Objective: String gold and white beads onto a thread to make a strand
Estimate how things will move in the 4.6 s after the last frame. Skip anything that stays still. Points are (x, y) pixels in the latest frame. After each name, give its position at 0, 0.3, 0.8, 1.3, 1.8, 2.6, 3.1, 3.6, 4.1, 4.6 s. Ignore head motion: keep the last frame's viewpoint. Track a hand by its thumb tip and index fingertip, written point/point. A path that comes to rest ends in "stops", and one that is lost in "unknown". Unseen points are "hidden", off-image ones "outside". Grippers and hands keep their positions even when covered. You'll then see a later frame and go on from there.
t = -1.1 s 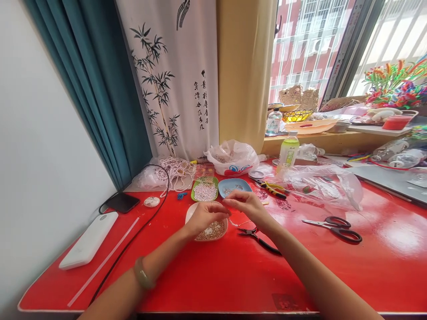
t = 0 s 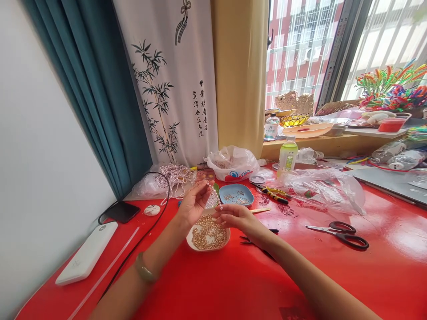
right hand: (221, 215)/(216, 211) (223, 212)/(219, 213) (227, 213)/(225, 217) (227, 210)/(224, 214) (226, 214)/(218, 214) (225, 208)/(223, 213) (225, 211)/(224, 215) (223, 213)/(221, 219) (224, 214)/(218, 221) (223, 217)/(217, 224)

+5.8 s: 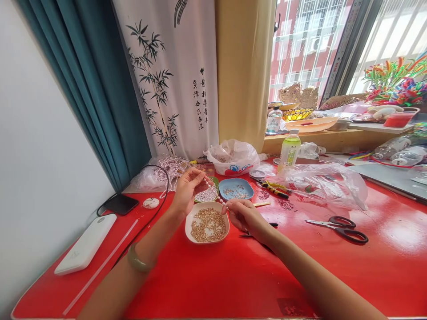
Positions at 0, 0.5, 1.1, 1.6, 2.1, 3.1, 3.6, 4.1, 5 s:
gold and white bead strand: (214, 191) (215, 190) (215, 190) (220, 201) (224, 201) (223, 206) (223, 205) (223, 205) (221, 202)
left hand: (206, 174)/(202, 176) (206, 174)/(202, 176) (206, 174)/(202, 176) (204, 173)/(199, 169) (224, 195)/(224, 192) (225, 195)/(227, 200) (224, 194)/(225, 199) (224, 198)/(226, 201) (223, 192)/(228, 198)
right hand: (228, 204)/(224, 215) (230, 203)/(224, 209) (229, 209)/(230, 211) (229, 209)/(231, 210) (229, 202)/(231, 203) stops

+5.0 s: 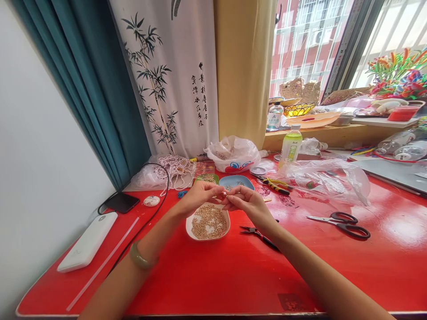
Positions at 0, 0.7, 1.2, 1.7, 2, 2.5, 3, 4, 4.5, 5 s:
gold and white bead strand: (222, 199) (214, 198) (226, 198) (230, 193) (221, 188) (218, 190) stops
left hand: (224, 189)/(228, 195) (217, 180)/(215, 173) (231, 178)/(227, 173) (229, 179)/(225, 180) (214, 171)/(211, 173) (215, 175)/(211, 177) (211, 172)/(207, 173) stops
right hand: (229, 196)/(231, 198) (233, 195)/(230, 197) (228, 166)/(227, 171) (231, 160)/(226, 162) (228, 189)/(218, 196) (220, 202)/(225, 209) (225, 194)/(219, 201) (223, 200)/(222, 205) (223, 197)/(220, 200) (225, 196)/(222, 200)

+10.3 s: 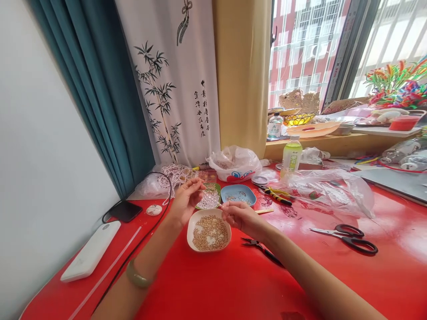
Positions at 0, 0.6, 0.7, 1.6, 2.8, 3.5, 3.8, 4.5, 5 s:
gold and white bead strand: (217, 204) (217, 210) (216, 210) (209, 213) (232, 204) (236, 206) (241, 207) (262, 202) (245, 215)
left hand: (202, 183)/(201, 182) (191, 185)/(189, 185) (191, 185)/(190, 186) (204, 191)/(203, 192) (225, 216)/(226, 214) (226, 220)/(226, 224) (226, 223)/(226, 228) (208, 209)/(210, 209) (209, 204)/(213, 202)
right hand: (225, 209)/(224, 211) (220, 211)/(221, 216) (220, 213)/(220, 216) (215, 219)/(214, 224) (252, 180)/(250, 182) (268, 174)/(266, 174) (270, 173)/(270, 173) (268, 174)/(265, 173) (255, 179)/(251, 180)

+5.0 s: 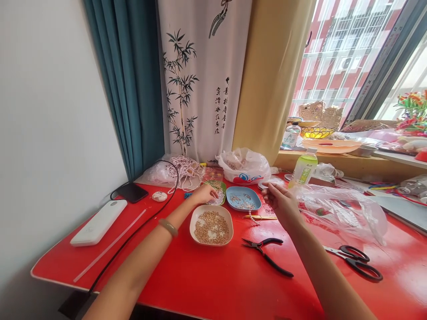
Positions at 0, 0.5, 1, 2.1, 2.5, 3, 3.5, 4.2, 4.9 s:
gold and white bead strand: (252, 218) (252, 220) (238, 230) (239, 230) (239, 229) (239, 229) (241, 229) (242, 236) (244, 229)
left hand: (214, 201)/(218, 200) (218, 197)/(219, 196) (221, 199)/(221, 194) (222, 200)/(221, 194) (222, 199)/(221, 191) (227, 205)/(226, 200) (226, 201)/(224, 198) (228, 207)/(228, 203) (234, 191)/(232, 192)
right hand: (269, 185)/(264, 185) (261, 188)/(256, 189) (230, 212)/(226, 219) (231, 212)/(226, 218) (231, 209)/(227, 216) (230, 206)/(227, 207) (234, 205)/(235, 210) (232, 209)/(233, 214) (236, 202)/(231, 205)

